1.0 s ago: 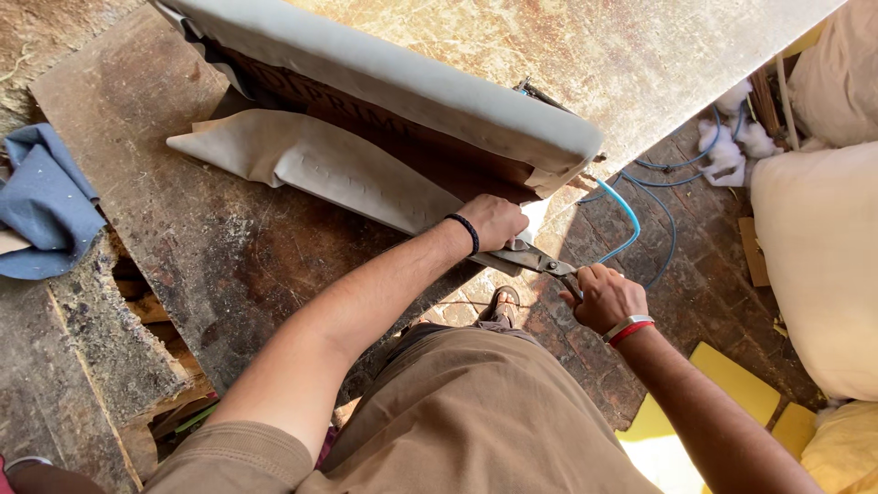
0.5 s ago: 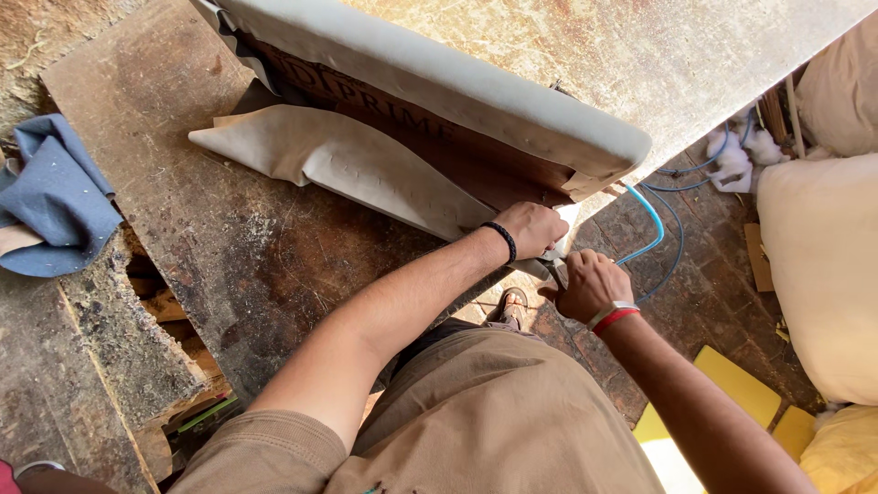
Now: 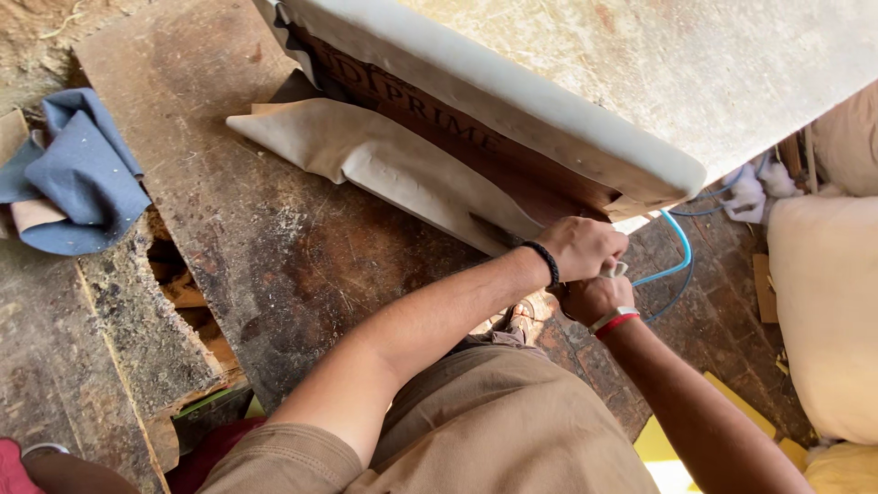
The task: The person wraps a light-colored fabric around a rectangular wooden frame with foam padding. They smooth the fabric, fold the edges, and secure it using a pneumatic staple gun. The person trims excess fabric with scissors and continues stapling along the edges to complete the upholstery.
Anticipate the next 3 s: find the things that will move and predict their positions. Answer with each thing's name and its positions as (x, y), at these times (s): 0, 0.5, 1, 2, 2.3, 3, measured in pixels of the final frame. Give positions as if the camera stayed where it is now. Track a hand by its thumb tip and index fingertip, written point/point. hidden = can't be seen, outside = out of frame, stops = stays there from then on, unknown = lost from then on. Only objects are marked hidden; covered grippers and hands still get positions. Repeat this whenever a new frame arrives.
metal scissors: (519, 244) (484, 220) (448, 193) (418, 186) (398, 149) (425, 184)
light gray upholstery fabric: (412, 172) (388, 160) (373, 140) (352, 146) (332, 137) (395, 163)
left hand: (614, 255)/(607, 257) (645, 239)/(636, 232) (649, 186)/(642, 179) (443, 149)/(441, 153) (455, 126)/(448, 126) (379, 165)/(405, 131)
right hand: (540, 283)/(561, 267) (510, 254)/(532, 236) (464, 224)/(479, 196) (425, 209)/(459, 199) (478, 155)/(477, 154) (417, 215)/(448, 188)

